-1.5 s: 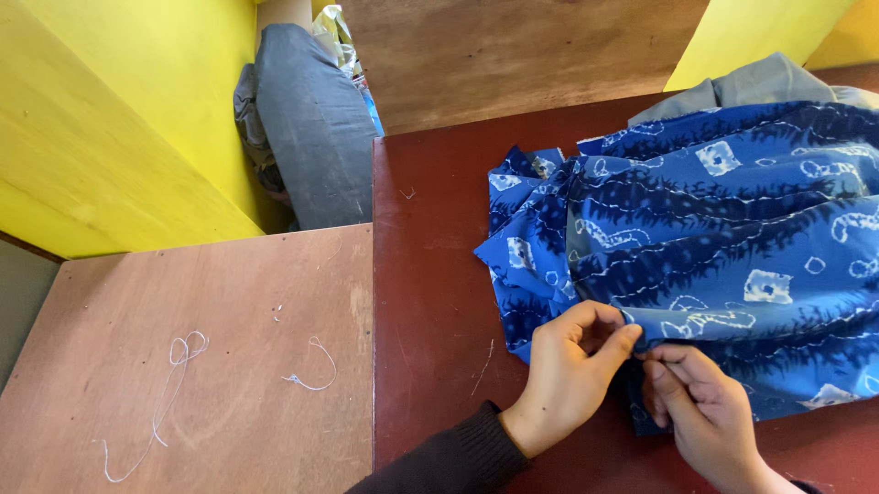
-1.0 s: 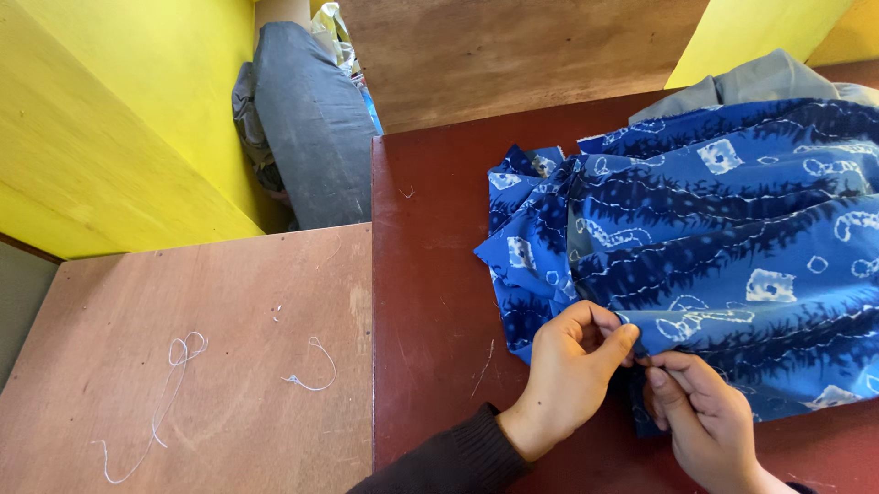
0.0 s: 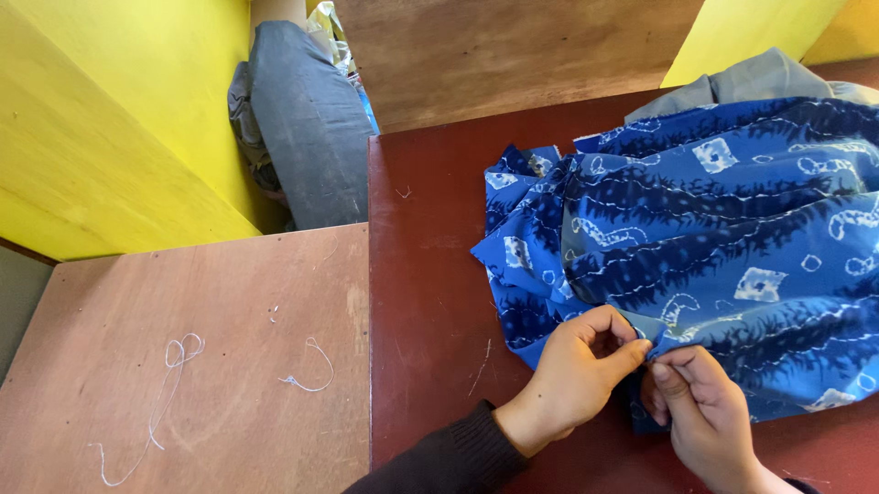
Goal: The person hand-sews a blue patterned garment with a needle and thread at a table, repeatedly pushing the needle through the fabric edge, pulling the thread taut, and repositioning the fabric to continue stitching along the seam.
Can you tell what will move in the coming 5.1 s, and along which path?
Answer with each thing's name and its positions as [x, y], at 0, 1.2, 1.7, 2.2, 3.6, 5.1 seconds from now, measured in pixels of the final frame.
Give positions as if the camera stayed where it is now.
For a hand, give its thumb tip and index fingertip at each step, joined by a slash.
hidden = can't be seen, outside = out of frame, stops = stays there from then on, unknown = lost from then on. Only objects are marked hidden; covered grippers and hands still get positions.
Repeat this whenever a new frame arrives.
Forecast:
sewing needle with white thread: hidden hidden [623, 328] [616, 338] [629, 328] [647, 264]
left hand: [645, 343]/[634, 349] [619, 336]/[612, 345] [623, 343]/[613, 338] [618, 352]/[609, 346] [625, 355]/[615, 362] [637, 380]/[616, 357]
right hand: [658, 367]/[651, 372] [630, 343]/[619, 346] [635, 331]/[632, 320] [630, 336]/[624, 333] [642, 318]/[629, 318] [668, 248]/[650, 257]

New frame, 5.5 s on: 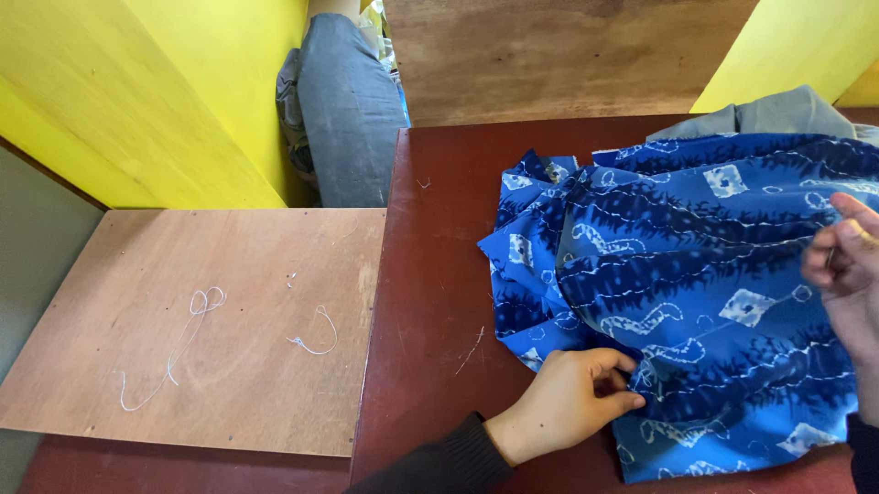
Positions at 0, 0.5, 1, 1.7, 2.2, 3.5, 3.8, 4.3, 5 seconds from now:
sewing needle with white thread: [831, 254] [643, 317] [664, 284] [706, 250] [739, 239] [636, 357] [632, 382] [616, 381] [619, 381]
left hand: [640, 405]/[631, 371] [642, 398]/[631, 376] [641, 402]/[631, 377] [644, 403]/[634, 380] [645, 403]/[636, 380] [615, 349]/[613, 346] [610, 351]/[606, 351] [607, 371]/[605, 348] [613, 374]/[611, 351]
right hand: [834, 229]/[825, 209] [650, 361]/[638, 351] [657, 320]/[657, 321] [696, 287]/[690, 281] [718, 272]/[713, 265] [664, 369]/[653, 355] [652, 398]/[640, 381] [631, 406]/[619, 396] [632, 405]/[622, 395]

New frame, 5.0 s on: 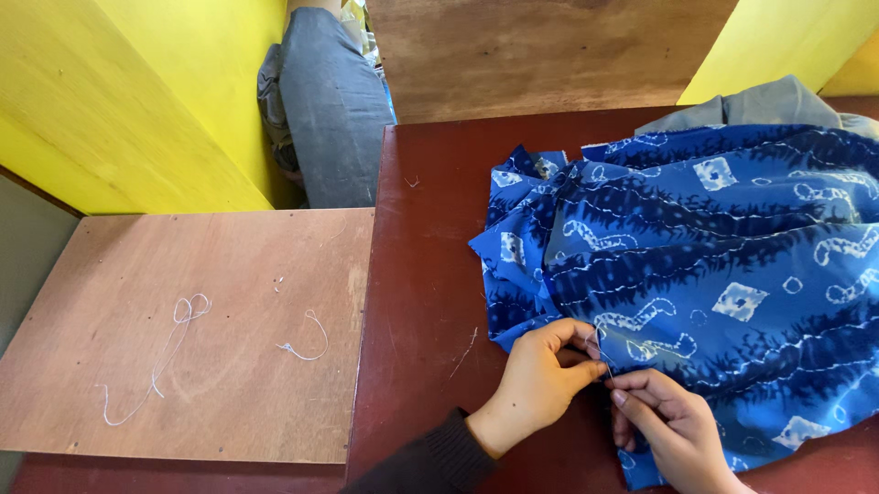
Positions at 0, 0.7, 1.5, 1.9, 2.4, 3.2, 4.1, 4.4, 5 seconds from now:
left hand: [604, 367]/[601, 344] [609, 353]/[609, 339] [597, 343]/[584, 349] [599, 348]/[591, 349] [602, 348]/[594, 350] [598, 340]/[592, 344] [602, 346]/[600, 349] [604, 352]/[600, 355] [611, 365]/[596, 367]
right hand: [623, 396]/[614, 387] [620, 387]/[608, 377] [616, 398]/[609, 376] [617, 395]/[609, 376] [617, 393]/[610, 378] [619, 388]/[610, 375] [622, 391]/[609, 374] [621, 390]/[607, 374] [622, 372]/[607, 368]

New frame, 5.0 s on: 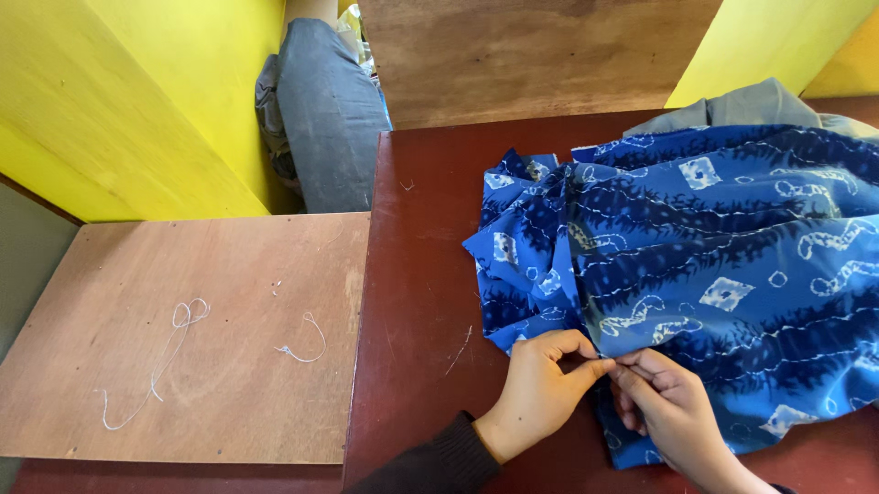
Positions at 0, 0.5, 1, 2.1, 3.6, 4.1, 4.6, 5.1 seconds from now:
sewing needle with white thread: [606, 360] [600, 366] [605, 369] [606, 369] [600, 342] [604, 324] [615, 325] [604, 333]
left hand: [607, 364]/[593, 366] [593, 341]/[588, 342] [596, 339]/[597, 346] [594, 338]/[593, 351] [600, 351]/[597, 349] [605, 353]/[599, 350] [612, 356]/[602, 357] [610, 360]/[602, 361]
right hand: [619, 371]/[604, 368] [616, 381]/[605, 370] [618, 387]/[609, 375] [618, 384]/[616, 377] [611, 353]/[613, 338] [618, 337]/[611, 333] [633, 333]/[622, 330] [623, 338]/[614, 334]

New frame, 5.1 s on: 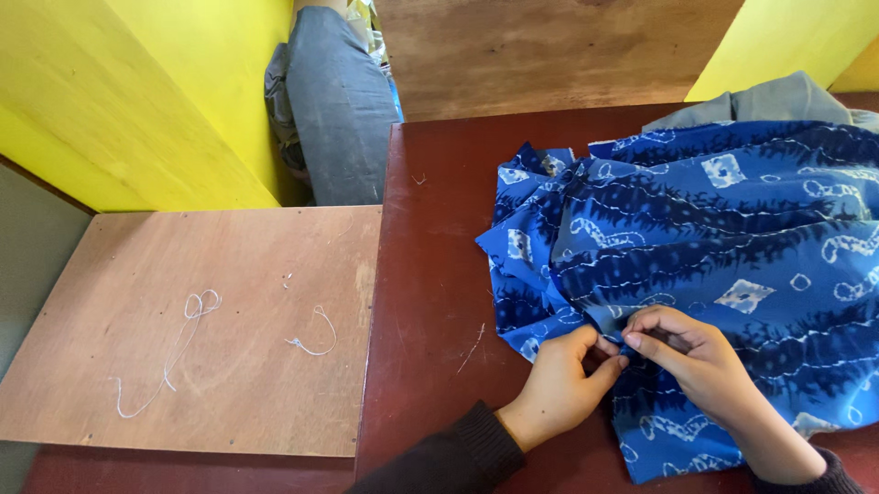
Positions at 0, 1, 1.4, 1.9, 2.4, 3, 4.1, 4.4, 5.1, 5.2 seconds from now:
sewing needle with white thread: [618, 332] [619, 338] [634, 331] [626, 339] [622, 334] [632, 339] [673, 301] [727, 246] [641, 324] [639, 324]
left hand: [625, 361]/[616, 361] [618, 358]/[614, 358] [628, 362]/[618, 366] [622, 366]/[612, 366] [633, 363]/[610, 364] [628, 361]/[614, 369] [635, 374]/[612, 366] [632, 391]/[611, 364] stops
right hand: [638, 338]/[628, 333] [638, 341]/[625, 338] [653, 329]/[642, 327] [639, 336]/[632, 338] [634, 335]/[624, 334] [649, 335]/[647, 335] [699, 286]/[687, 291] [753, 230]/[738, 230] [648, 356]/[632, 338] [639, 361]/[631, 345]

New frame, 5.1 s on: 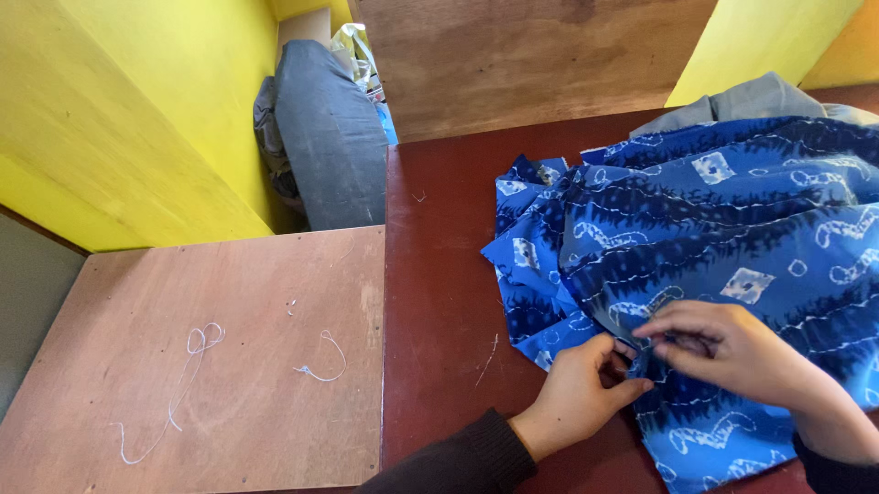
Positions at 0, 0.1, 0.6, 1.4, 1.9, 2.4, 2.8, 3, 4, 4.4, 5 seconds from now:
sewing needle with white thread: [648, 321] [646, 321] [673, 283] [632, 328] [628, 335] [625, 342] [622, 347] [618, 347] [614, 358] stops
left hand: [651, 388]/[630, 361] [649, 385]/[628, 370] [646, 384]/[625, 383] [643, 375]/[625, 377] [630, 352]/[618, 355] [593, 308]/[601, 323] [593, 318]/[595, 327] [594, 324]/[597, 329] [598, 337]/[596, 334] stops
right hand: [658, 352]/[641, 336] [650, 358]/[641, 343] [684, 297]/[678, 292] [638, 347]/[630, 340] [652, 315]/[649, 272] [623, 397]/[635, 337] [648, 356]/[639, 341] [643, 359]/[627, 352] [638, 366]/[619, 353] stops

